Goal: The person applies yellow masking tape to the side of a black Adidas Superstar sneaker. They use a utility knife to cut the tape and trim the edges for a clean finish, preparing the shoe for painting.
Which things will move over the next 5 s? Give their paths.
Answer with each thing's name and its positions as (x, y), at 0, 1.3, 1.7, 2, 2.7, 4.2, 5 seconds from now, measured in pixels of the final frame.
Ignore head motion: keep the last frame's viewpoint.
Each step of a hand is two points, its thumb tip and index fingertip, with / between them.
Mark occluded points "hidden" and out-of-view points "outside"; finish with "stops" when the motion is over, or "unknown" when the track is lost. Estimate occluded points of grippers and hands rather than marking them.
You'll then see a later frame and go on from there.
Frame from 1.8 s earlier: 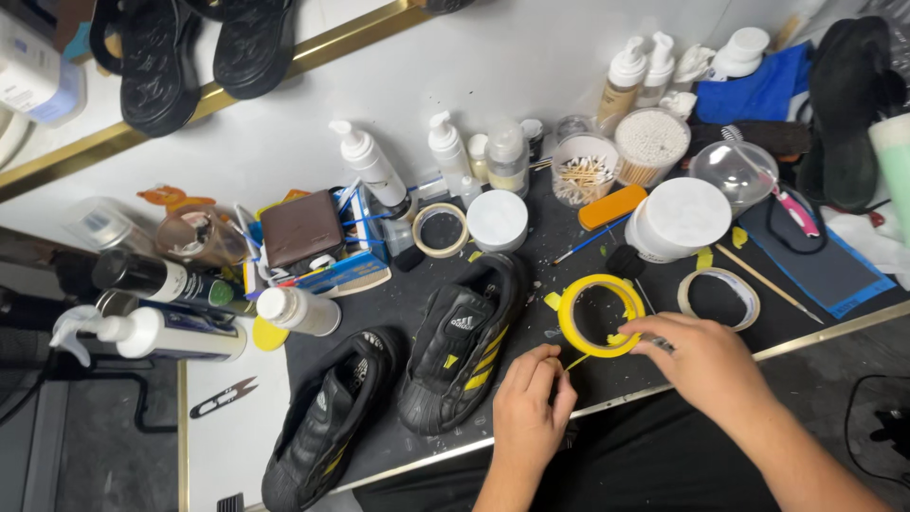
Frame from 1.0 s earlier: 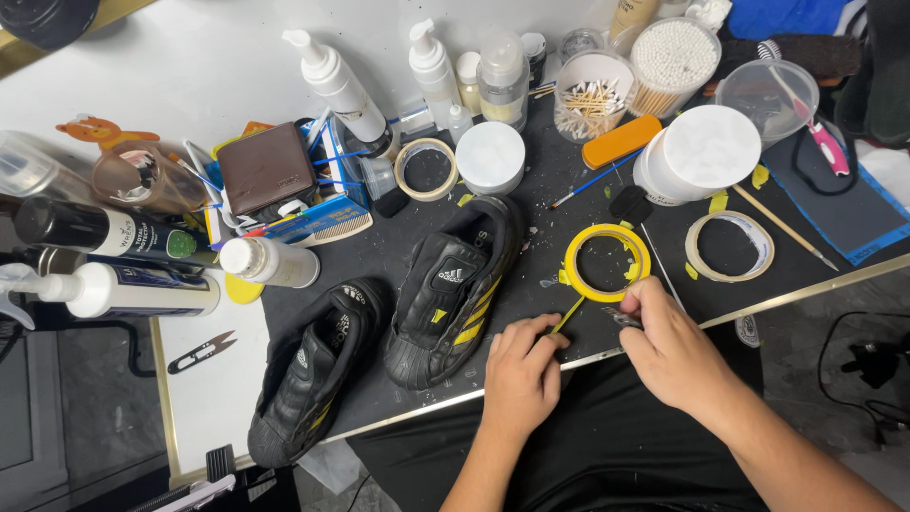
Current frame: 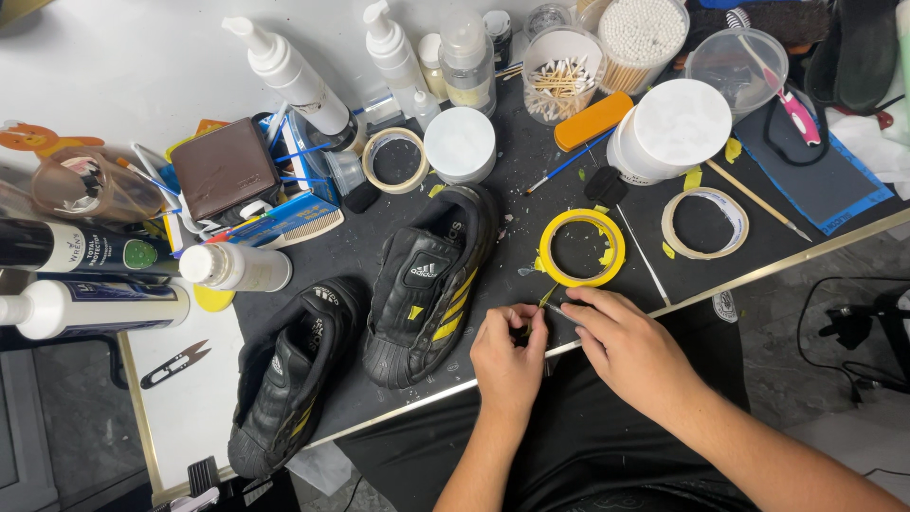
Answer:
red and grey utility knife: (572, 309) (595, 264) (613, 251) stops
strip of yellow masking tape: hidden (519, 355) (485, 357) (487, 343) (428, 309) (439, 312) (441, 314)
left hand: (538, 313)/(516, 325) (526, 368)/(512, 343) (483, 370)/(455, 338) (453, 368)/(426, 345) (411, 313)/(407, 298) (429, 316)/(425, 314) (433, 321)/(428, 317)
right hand: (580, 334)/(567, 308) (589, 272)/(585, 252) (505, 384)/(473, 351) (494, 342)/(482, 334) (449, 300)/(438, 292) (450, 314)/(450, 308) (450, 319)/(452, 311)

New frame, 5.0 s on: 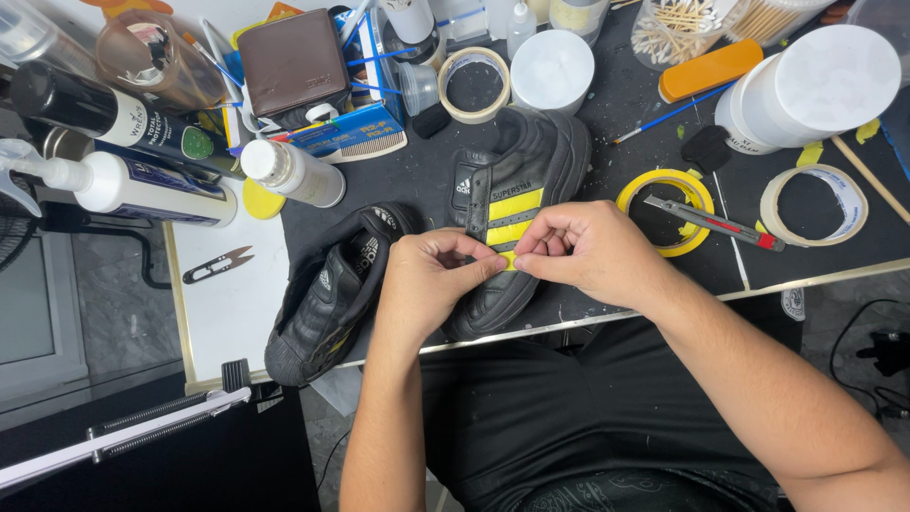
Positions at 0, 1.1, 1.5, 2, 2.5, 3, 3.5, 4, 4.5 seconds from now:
black sneaker with yellow-taped stripes: (515, 216) (517, 218) (518, 218) (516, 218) (517, 216) (519, 216) (519, 217) (525, 214) (536, 210)
left hand: (499, 265)/(493, 260) (503, 269)/(494, 259) (503, 271)/(491, 259) (487, 264)/(462, 243) (502, 259)/(464, 240) (512, 260)/(466, 237) (522, 254)/(471, 233) (525, 266)/(474, 232) (512, 262)/(481, 225)
right hand: (519, 266)/(520, 258) (522, 270)/(525, 262) (520, 275)/(529, 261) (519, 275)/(532, 261) (526, 267)/(532, 258) (528, 266)/(537, 258) (538, 253)/(548, 250) (571, 280)/(560, 250) (683, 230)/(697, 206)

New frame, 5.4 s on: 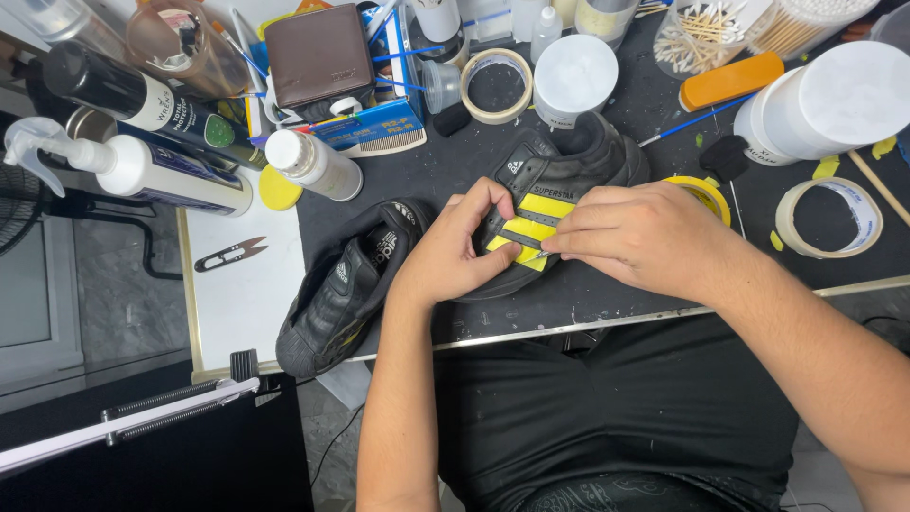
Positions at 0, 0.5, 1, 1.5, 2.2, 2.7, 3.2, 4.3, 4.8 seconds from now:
black sneaker with yellow-taped stripes: (543, 209) (544, 208) (543, 211) (541, 210) (546, 215) (546, 211) (544, 209) (528, 221) (536, 221)
red and grey utility knife: (555, 253) (554, 252) (557, 250) (564, 250) (643, 249) (737, 231) (734, 262) (749, 223) (757, 240)
strip of yellow masking tape: (518, 253) (518, 253) (517, 254) (517, 254) (511, 256) (516, 253) (508, 246) (522, 276) (522, 276)
left hand: (517, 255)/(504, 218) (520, 260)/(506, 217) (519, 263)/(504, 220) (518, 261)/(503, 220) (530, 268)/(504, 226) (534, 257)/(512, 218) (537, 232)/(505, 214) outside (529, 479)/(537, 480)
right hand: (579, 260)/(552, 245) (580, 257)/(553, 246) (586, 251)/(562, 241) (594, 248)/(577, 238) (562, 291)/(550, 277) (725, 221)/(739, 214) (727, 258)/(739, 249) (724, 217)/(732, 197) (550, 201)/(561, 132)

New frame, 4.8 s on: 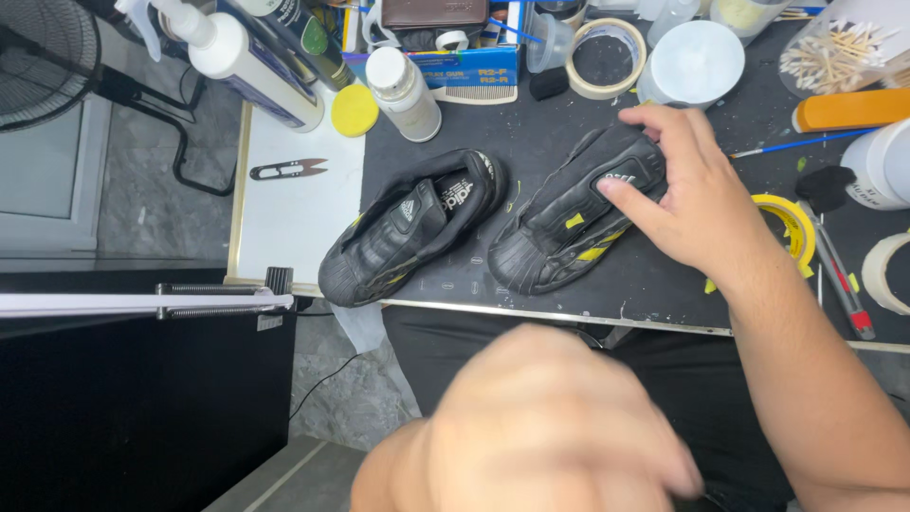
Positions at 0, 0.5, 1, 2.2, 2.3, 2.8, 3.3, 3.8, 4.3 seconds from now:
black sneaker with yellow-taped stripes: (583, 209) (559, 209) (559, 208) (549, 223) (549, 223) (568, 245) (581, 245) (584, 250) (648, 237)
strip of yellow masking tape: (591, 255) (591, 255) (591, 255) (571, 279) (571, 279) (600, 295) (620, 285) (618, 287) (645, 289)
small yellow tape scrap: (574, 220) (545, 232) (547, 254) hidden hidden (505, 280) (512, 283) (520, 287) hidden
left hand: (599, 455)/(612, 455) (541, 243)/(533, 231) (538, 258)/(527, 248) (481, 255)/(488, 233) (483, 257)/(486, 232) (514, 277)/(511, 251) (525, 279)/(524, 257) (527, 268)/(532, 221) (593, 253)/(615, 236)
right hand: (608, 188)/(630, 117) (565, 205)/(528, 151) (559, 200)/(548, 130) (560, 193)/(547, 155) (561, 194)/(549, 157) (587, 194)/(571, 154) (599, 195)/(587, 172) (589, 199)/(574, 180) (730, 220)/(747, 180)

